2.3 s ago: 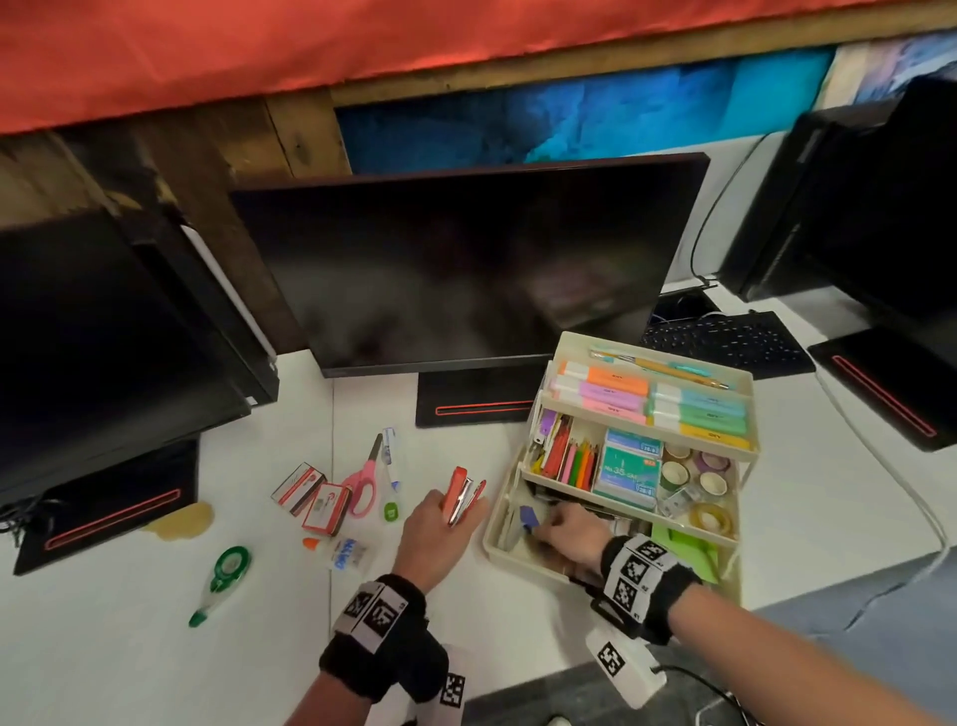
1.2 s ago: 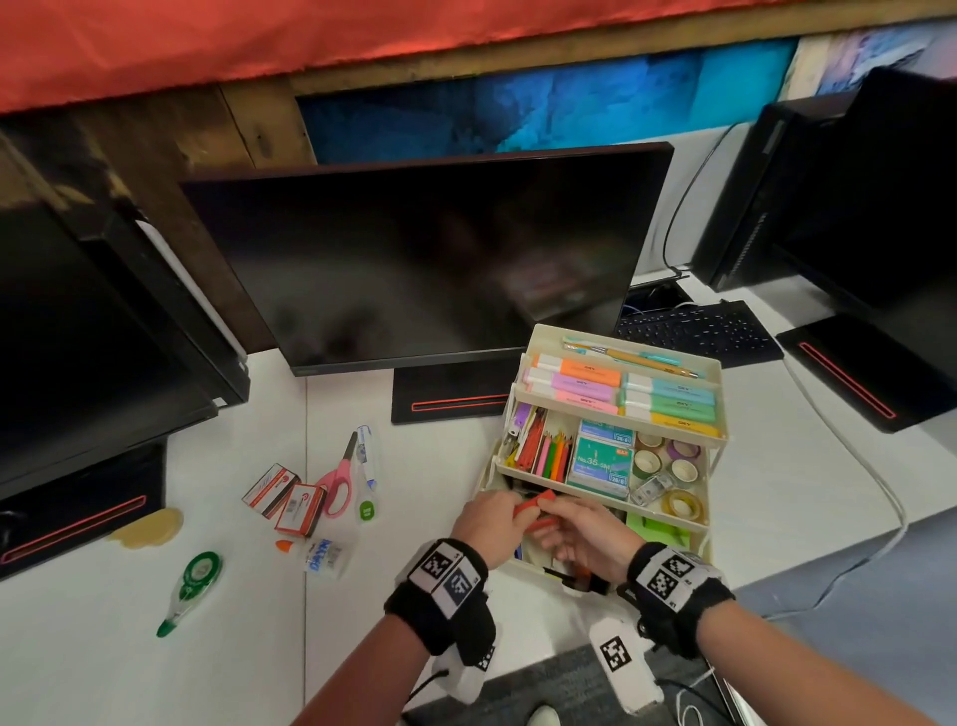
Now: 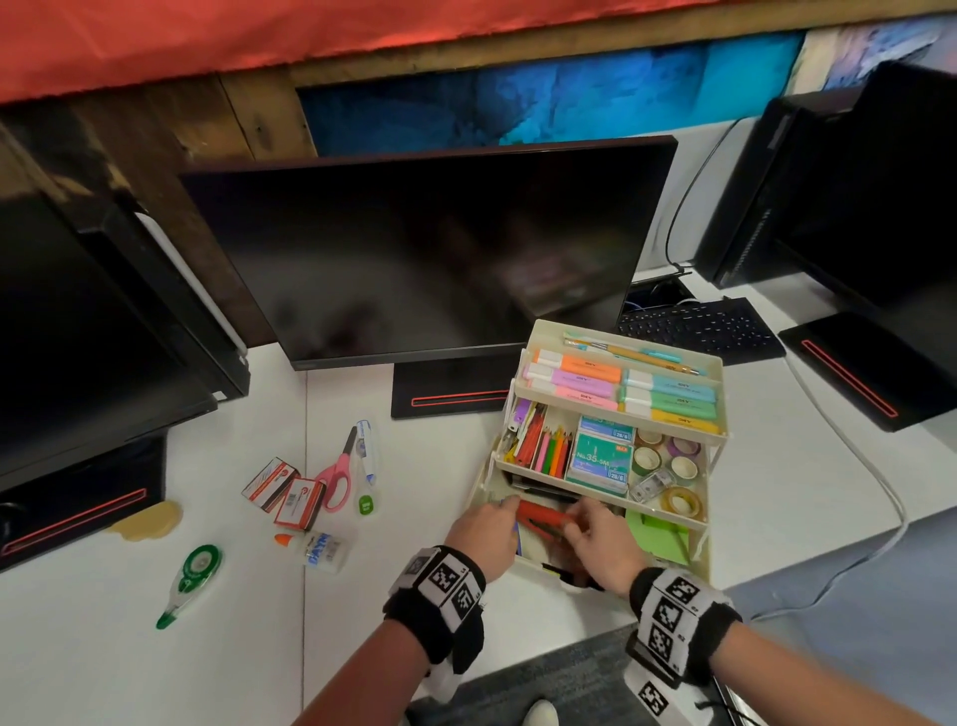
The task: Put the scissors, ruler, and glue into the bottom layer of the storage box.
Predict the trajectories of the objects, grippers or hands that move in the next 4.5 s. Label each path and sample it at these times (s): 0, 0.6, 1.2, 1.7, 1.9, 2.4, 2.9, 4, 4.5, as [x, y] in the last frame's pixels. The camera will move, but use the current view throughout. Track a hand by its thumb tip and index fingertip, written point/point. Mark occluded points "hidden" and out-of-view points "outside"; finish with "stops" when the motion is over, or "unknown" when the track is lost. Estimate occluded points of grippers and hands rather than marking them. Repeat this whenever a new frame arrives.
red stapler: [541, 518] [524, 526] stops
red and white staple box: [299, 504] [299, 504] [299, 504] [299, 504] [299, 504] [299, 504] [299, 504] [381, 473] [542, 526]
left hand: [508, 522]/[514, 499] [508, 522]/[502, 525] [506, 533]/[498, 539] [514, 515]/[507, 526] [507, 501]/[513, 500] [490, 515]/[502, 506] [378, 482]/[382, 475] [391, 475]/[388, 431] [552, 537]/[553, 512]
right hand: [563, 519]/[566, 517] [533, 537]/[515, 494] [540, 521]/[523, 494] [575, 532]/[546, 504] [582, 544]/[569, 537] [590, 549]/[581, 524] [581, 551]/[555, 519] [572, 573]/[553, 570] [607, 555]/[581, 553]

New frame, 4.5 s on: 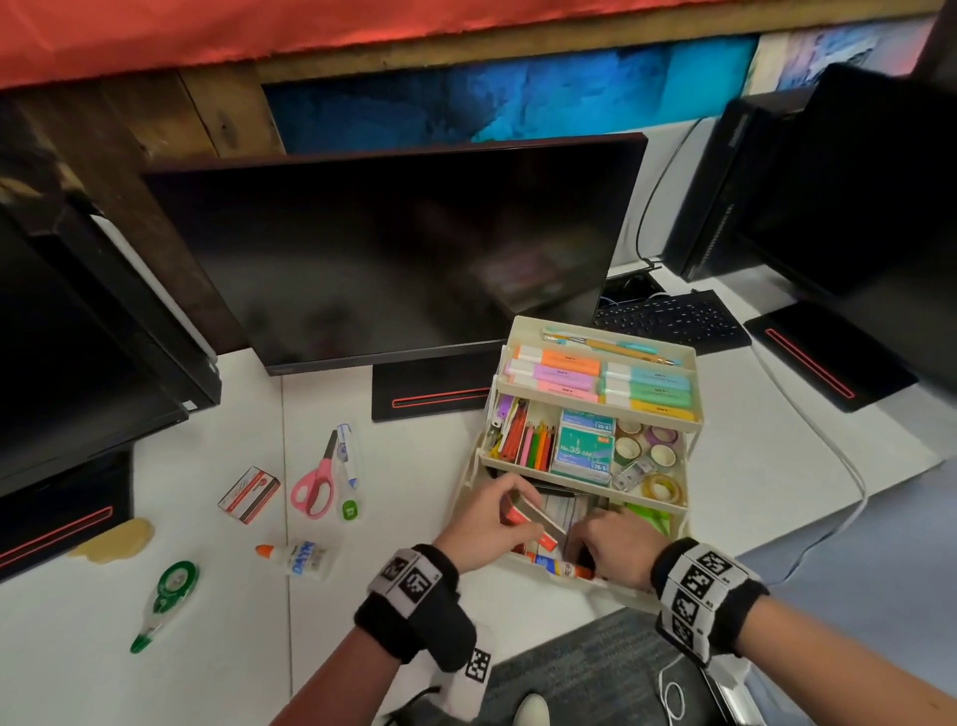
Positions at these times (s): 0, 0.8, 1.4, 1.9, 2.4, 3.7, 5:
red and white staple box: [531, 519] [559, 511] [555, 504] stops
red and white staple box: [250, 494] [250, 494] [250, 494] [264, 487] [523, 511] [550, 536] [545, 534]
pink-handled scissors: [317, 481] [317, 481] [317, 481] [317, 481] [317, 481] [310, 483] [512, 515]
left hand: [540, 530]/[541, 505] [547, 521]/[546, 499] [369, 477]/[375, 470] [271, 503]/[245, 483] [543, 533]/[520, 482] [302, 503]/[287, 500] [497, 505]/[501, 499]
right hand: [593, 544]/[568, 545] [589, 542]/[567, 543] [560, 534]/[539, 531] [548, 543]/[536, 546] [527, 517]/[521, 513] [570, 529]/[551, 519] [555, 539]/[541, 540]

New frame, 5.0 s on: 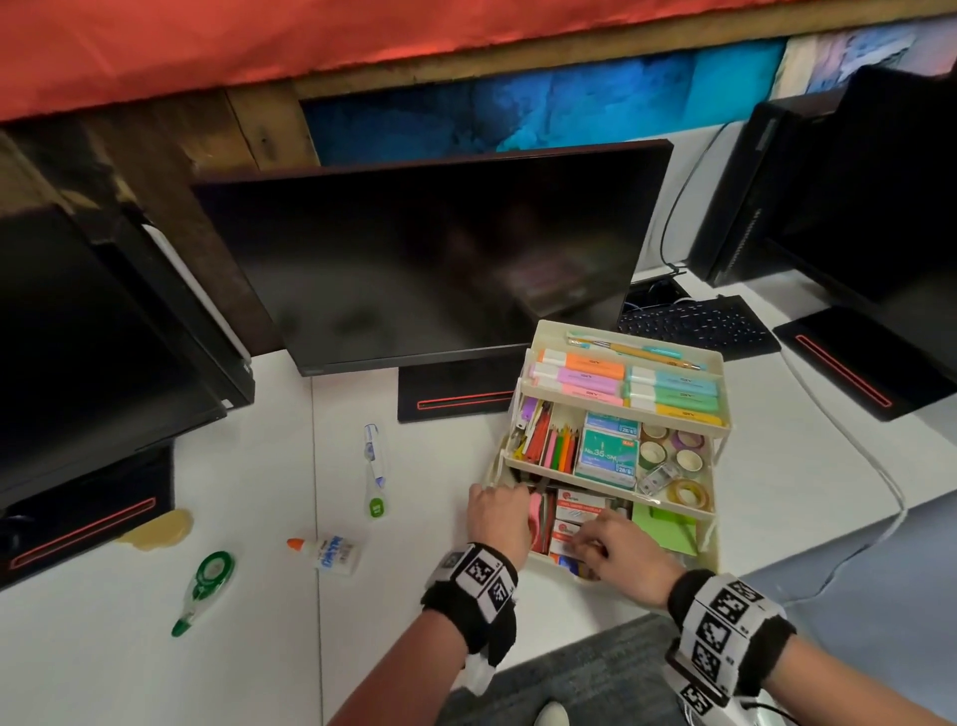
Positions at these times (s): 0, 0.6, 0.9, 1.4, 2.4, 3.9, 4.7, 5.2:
white glue bottle with orange cap: [329, 552] [331, 552] [292, 587] hidden hidden hidden hidden [449, 590]
white correction pen: [374, 457] [374, 457] [363, 454] [362, 442] [340, 501] [356, 531] [509, 525] [581, 506]
green correction tape dispenser: [208, 584] [208, 584] [208, 584] [208, 572] [194, 541] [202, 584] [457, 507] [527, 519]
yellow correction tape dispenser: [157, 530] [157, 530] [157, 530] [157, 530] [128, 542] [187, 570] [433, 526] [506, 541]
left hand: [520, 505]/[524, 500] [353, 551]/[332, 535] [341, 596]/[305, 572] [191, 585]/[185, 559] [191, 561]/[171, 536] [194, 611]/[184, 579] [448, 534]/[436, 530] [532, 543]/[520, 544]
right hand: [579, 541]/[564, 541] [389, 531]/[371, 511] [363, 512]/[357, 502] [352, 483]/[356, 470] [338, 519]/[350, 532] [349, 542]/[366, 552] [520, 544]/[522, 558] [616, 531]/[613, 516]

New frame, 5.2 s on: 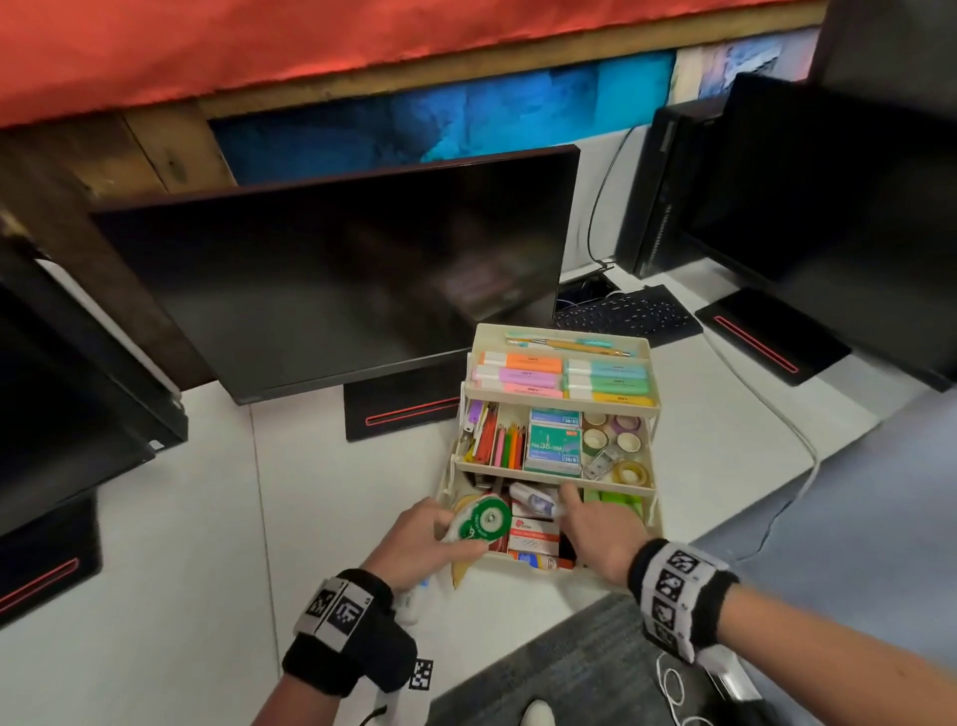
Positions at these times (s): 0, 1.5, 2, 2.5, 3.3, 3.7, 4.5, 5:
white glue bottle with orange cap: [407, 602] [409, 592] [415, 585] [444, 573] [368, 592] [422, 580] [428, 565] [432, 556]
white correction pen: [535, 500] [601, 525] hidden hidden hidden hidden hidden hidden
green correction tape dispenser: [483, 519] [468, 497] [471, 494] [511, 494] [405, 487] [463, 492] [479, 505] [487, 520]
yellow correction tape dispenser: [464, 545] [465, 538] [470, 534] [497, 538] [418, 531] [472, 538] [467, 502] [479, 484]
left hand: [488, 542]/[477, 546] [476, 516]/[475, 520] [478, 513]/[477, 518] [516, 517]/[510, 518] [418, 504]/[418, 524] [475, 510]/[473, 529] [473, 514]/[453, 524] [447, 483]/[453, 490]
right hand: [569, 519]/[565, 505] [601, 539]/[582, 531] [591, 550]/[576, 535] [533, 503]/[521, 488] [504, 519]/[503, 502] [484, 497]/[486, 515] [507, 505]/[502, 498] [495, 513]/[497, 504]

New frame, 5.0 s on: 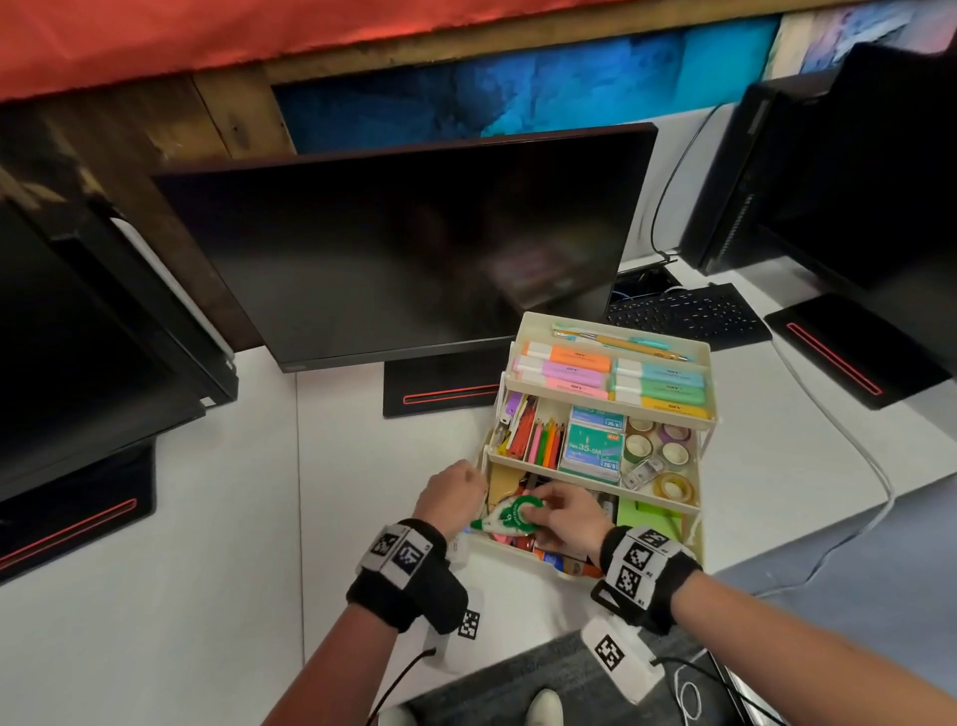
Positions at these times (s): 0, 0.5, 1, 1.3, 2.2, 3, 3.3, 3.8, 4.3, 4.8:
white glue bottle with orange cap: [456, 548] [523, 535] [608, 540] [571, 524] [563, 525] [579, 541] stops
cream tiered storage box: [594, 445] [594, 445] [594, 445] [594, 445] [594, 445] [594, 445] [599, 450] [610, 479] [612, 492] [591, 483]
left hand: [478, 474]/[484, 481] [503, 469]/[507, 464] [537, 513]/[548, 502] [531, 507]/[541, 497] [551, 516]/[560, 491] [502, 349]/[517, 384] [516, 339]/[519, 381] [532, 361]/[537, 402] [512, 367]/[557, 400] [472, 364]/[498, 388]
right hand: [524, 509]/[528, 500] [521, 538]/[514, 519] [610, 549]/[613, 542] [590, 529]/[581, 519] [572, 544]/[567, 501] [724, 402]/[692, 439] [714, 386]/[670, 424] [736, 406]/[682, 431] [747, 424]/[687, 442] [769, 439]/[725, 439]

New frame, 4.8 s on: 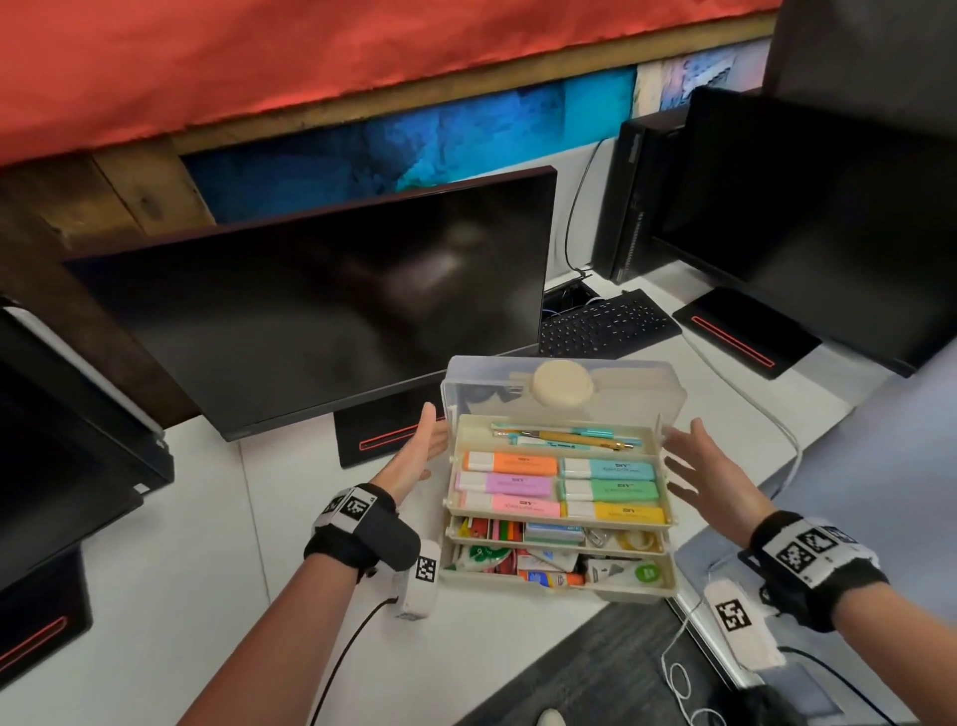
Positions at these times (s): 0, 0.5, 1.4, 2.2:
cream tiered storage box: [556, 491] [554, 526] [536, 476] [541, 477]
left hand: [427, 400]/[454, 418] [440, 434]/[463, 465] [460, 449]/[445, 445] [527, 479]/[493, 426]
right hand: [695, 421]/[660, 428] [684, 488]/[643, 497] [629, 462]/[628, 464] [524, 519]/[510, 537]

